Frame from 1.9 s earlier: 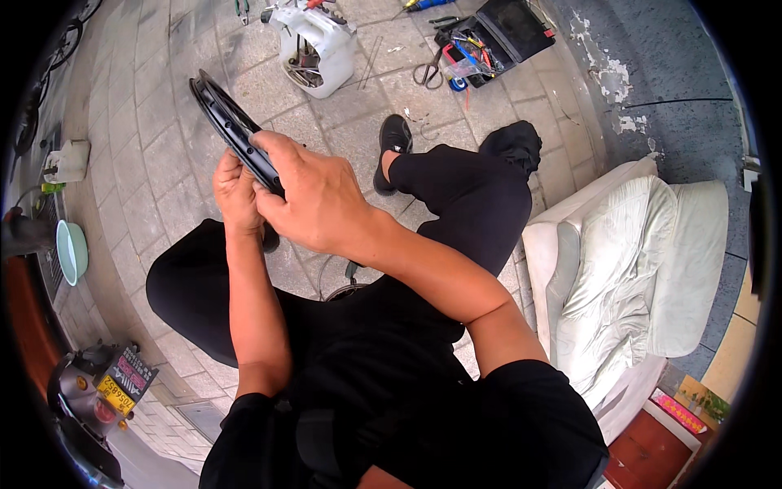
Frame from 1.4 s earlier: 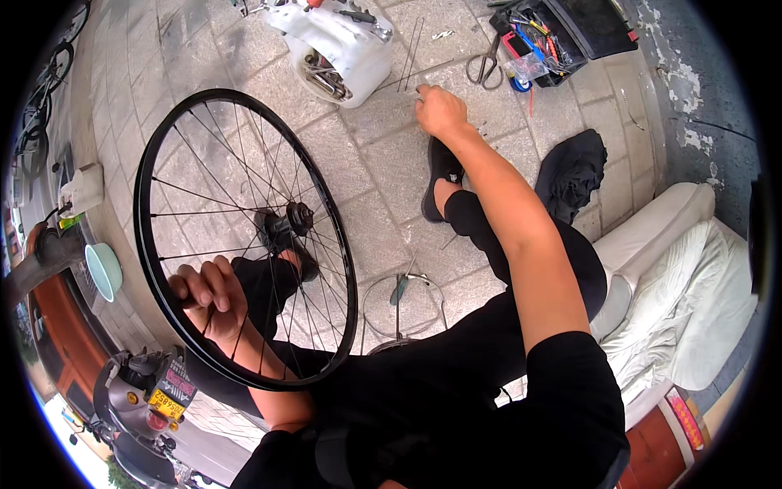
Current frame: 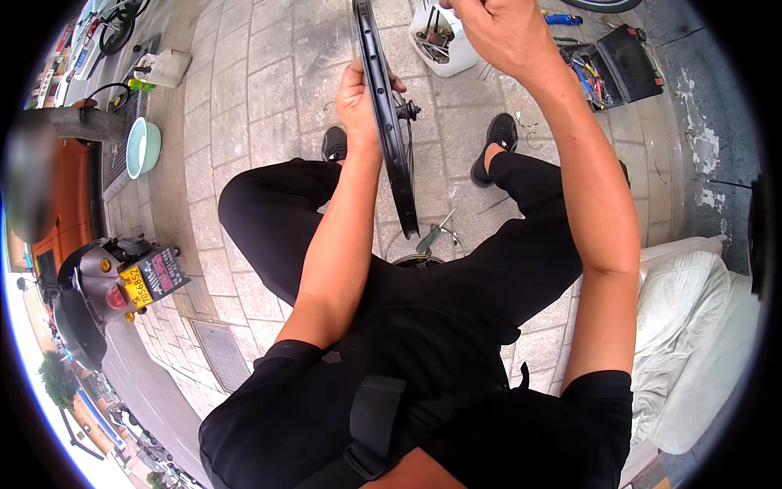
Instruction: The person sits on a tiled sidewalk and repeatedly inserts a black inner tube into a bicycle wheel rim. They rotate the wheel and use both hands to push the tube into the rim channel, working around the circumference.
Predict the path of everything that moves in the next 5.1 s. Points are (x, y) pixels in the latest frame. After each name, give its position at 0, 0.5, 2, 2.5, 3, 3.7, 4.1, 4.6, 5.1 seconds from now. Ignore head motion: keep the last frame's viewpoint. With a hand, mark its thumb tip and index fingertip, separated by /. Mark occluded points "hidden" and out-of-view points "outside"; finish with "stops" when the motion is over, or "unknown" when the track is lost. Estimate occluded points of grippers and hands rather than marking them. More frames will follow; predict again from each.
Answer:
black spoked bicycle wheel rim: (386, 119) (430, 120) (450, 118) (454, 119) (447, 116) (446, 117) (444, 116) (441, 117) (438, 119)
thin black wheel spoke: hidden outside (315, 101) (336, 115) (358, 126) (377, 124) (382, 123) stops
left hand: (383, 65)/(389, 59) (458, 86)/(454, 66) (305, 127)/(309, 120) (308, 124)/(317, 120) (328, 128)/(335, 131) (340, 126)/(346, 130) (356, 128)/(361, 130) stops
right hand: outside outside/(412, 1) outside (478, 2)/outside (462, 0)/outside outside outside outside outside

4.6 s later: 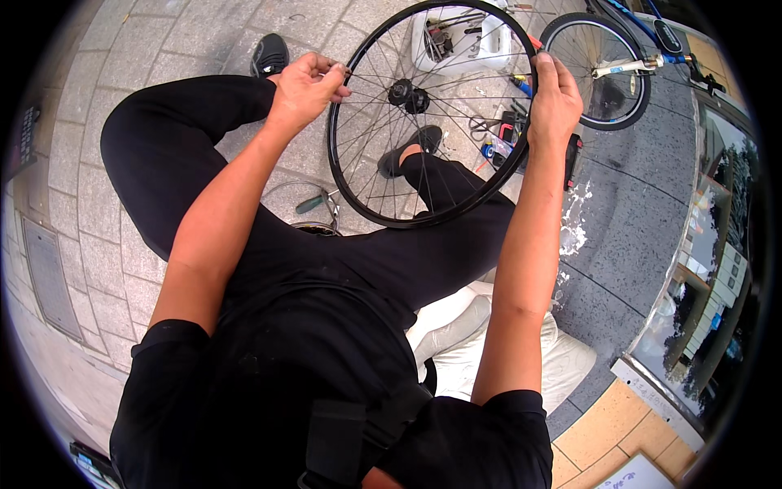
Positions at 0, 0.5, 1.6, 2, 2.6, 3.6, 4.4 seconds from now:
black spoked bicycle wheel rim: (434, 114) (432, 114) (401, 108) (393, 110) (376, 109) (395, 124) (389, 122)
thin black wheel spoke: (373, 79) (370, 82) (388, 94) (393, 97) (423, 100) hidden hidden
left hand: (343, 67)/(340, 70) (342, 69)/(340, 72) (483, 22)/outside (445, 32)/outside (405, 18)/outside (426, 9)/(410, 1) (392, 41)/(400, 42)
right hand: (543, 57)/(540, 53) (542, 51)/(537, 48) (508, 42)/(498, 29) (408, 94)/(402, 105) (470, 98)/(458, 101) (411, 66)/(407, 82) (414, 69)/(414, 70)

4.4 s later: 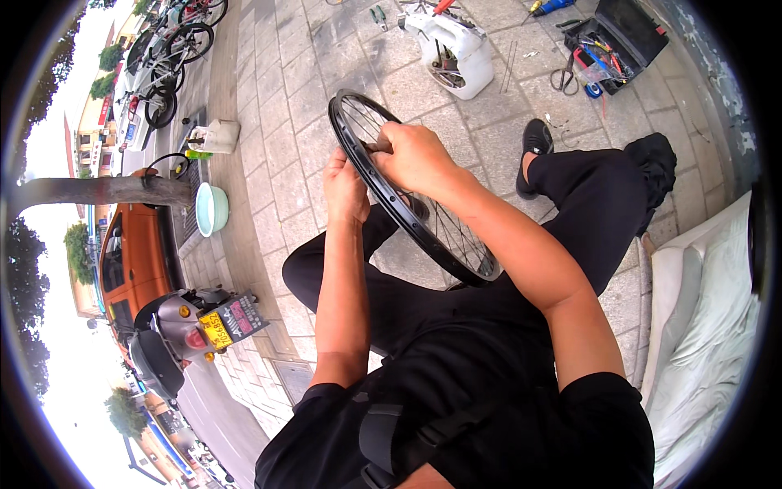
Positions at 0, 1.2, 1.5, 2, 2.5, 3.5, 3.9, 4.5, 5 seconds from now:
black spoked bicycle wheel rim: (415, 187) (404, 179) (381, 151) (389, 146) (382, 117) (377, 112) (411, 142) (406, 154) (412, 152)
small spoke nipple: hidden hidden hidden hidden hidden (527, 85) (430, 121) (437, 140) hidden
left hand: (363, 149)/(366, 145) (359, 132)/(359, 138) (366, 164)/(360, 154) (359, 153)/(350, 130) (326, 124)/(327, 112) (393, 118)/(386, 107) (457, 141)/(432, 135) (462, 144)/(436, 134) (471, 143)/(442, 132)
right hand: (377, 154)/(388, 148) (364, 136)/(368, 125) (368, 144)/(365, 138) (366, 151)/(368, 147) (551, 121)/(551, 123) (526, 79)/(529, 83) (439, 125)/(435, 114) (445, 143)/(438, 132) (447, 138)/(441, 128)

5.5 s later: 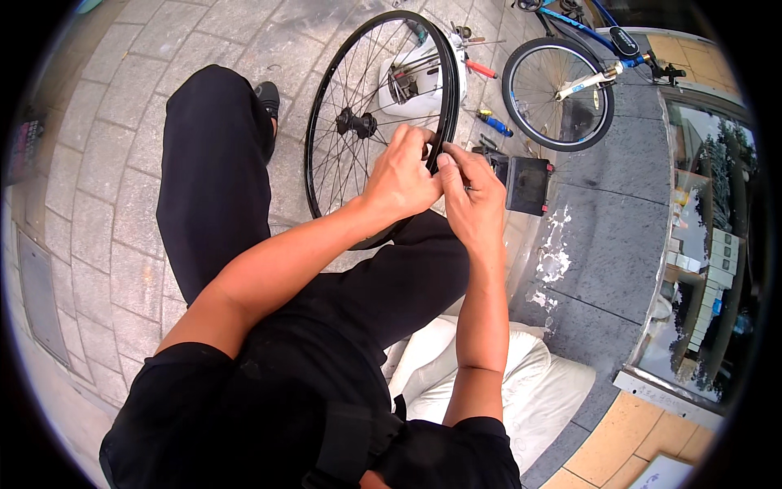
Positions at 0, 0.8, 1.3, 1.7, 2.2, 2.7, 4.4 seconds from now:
black spoked bicycle wheel rim: (381, 130) (395, 122) (398, 123) (399, 125) (400, 125) (399, 126) (384, 117)
left hand: (445, 169)/(430, 139) (440, 138)/(446, 131) (451, 136)/(460, 134) (450, 136)/(460, 134) (449, 139)/(462, 137) (449, 138)/(461, 136) (441, 134)/(447, 134)
right hand: (442, 162)/(450, 144) (454, 153)/(473, 135) (462, 152)/(477, 138) (461, 156)/(477, 140) (461, 156)/(476, 139) (462, 158)/(476, 139) (441, 153)/(458, 129)

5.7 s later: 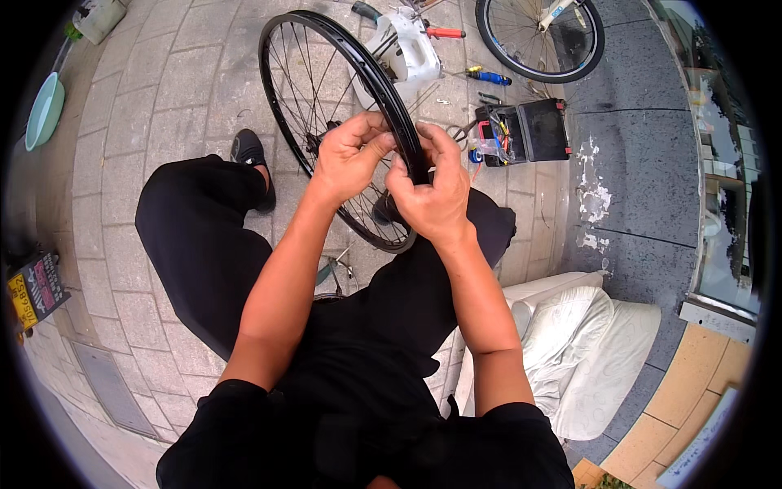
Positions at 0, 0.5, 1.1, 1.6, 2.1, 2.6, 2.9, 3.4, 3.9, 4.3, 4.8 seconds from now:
black spoked bicycle wheel rim: (345, 131) (352, 136) (353, 136) (355, 133) (347, 129) (349, 134) (358, 138) (349, 100) (352, 92) (351, 92) (346, 90)
left hand: (393, 139)/(397, 127) (381, 139)/(386, 128) (380, 136)/(383, 121) (418, 136)/(422, 122) (406, 132)/(409, 124) (404, 138)/(405, 133) (371, 135)/(372, 129) (359, 142)/(353, 138) (347, 128)/(347, 122) stops
right hand: (400, 160)/(426, 124) (395, 162)/(417, 131) (397, 157)/(421, 122) (422, 151)/(452, 117) (414, 150)/(440, 112) (412, 159)/(435, 121) (389, 158)/(399, 130) (376, 167)/(393, 133) (370, 166)/(389, 135) (370, 168)/(385, 139) (368, 167)/(381, 140)

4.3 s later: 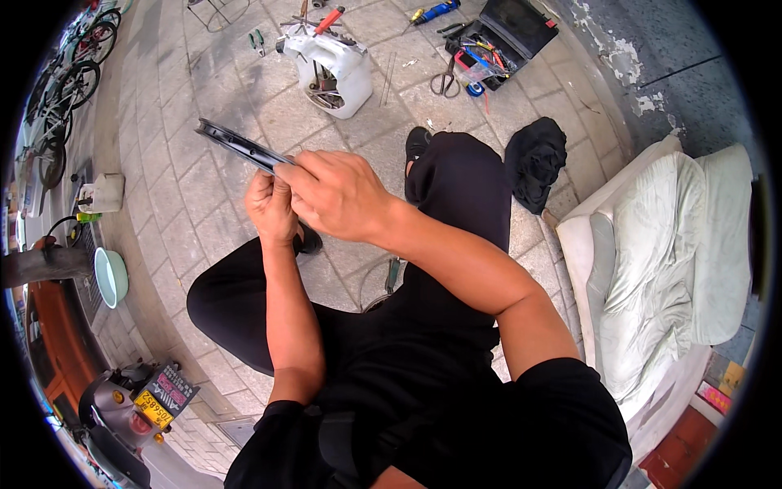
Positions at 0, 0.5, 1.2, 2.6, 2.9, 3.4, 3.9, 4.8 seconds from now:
black spoked bicycle wheel rim: (253, 150) (247, 153) (284, 182) (254, 189) (240, 174) (238, 164) (227, 142) (312, 185)
thin black wheel spoke: (391, 78) (391, 78) (391, 78) (391, 78) (391, 78) (386, 80) (410, 88) (258, 128)
left hand: (283, 171)/(286, 166) (281, 174)/(284, 166) (315, 157)/(307, 138) (208, 170)/(222, 176) (182, 176)/(183, 183) (173, 172)/(167, 173) (192, 153)/(189, 161) (324, 150)/(314, 135)
right hand: (298, 194)/(285, 168) (294, 195)/(282, 171) (318, 170)/(310, 116) (248, 211)/(247, 178) (382, 122)/(388, 124) (392, 95)/(398, 99) (412, 96)/(417, 100) (264, 108)/(257, 101)

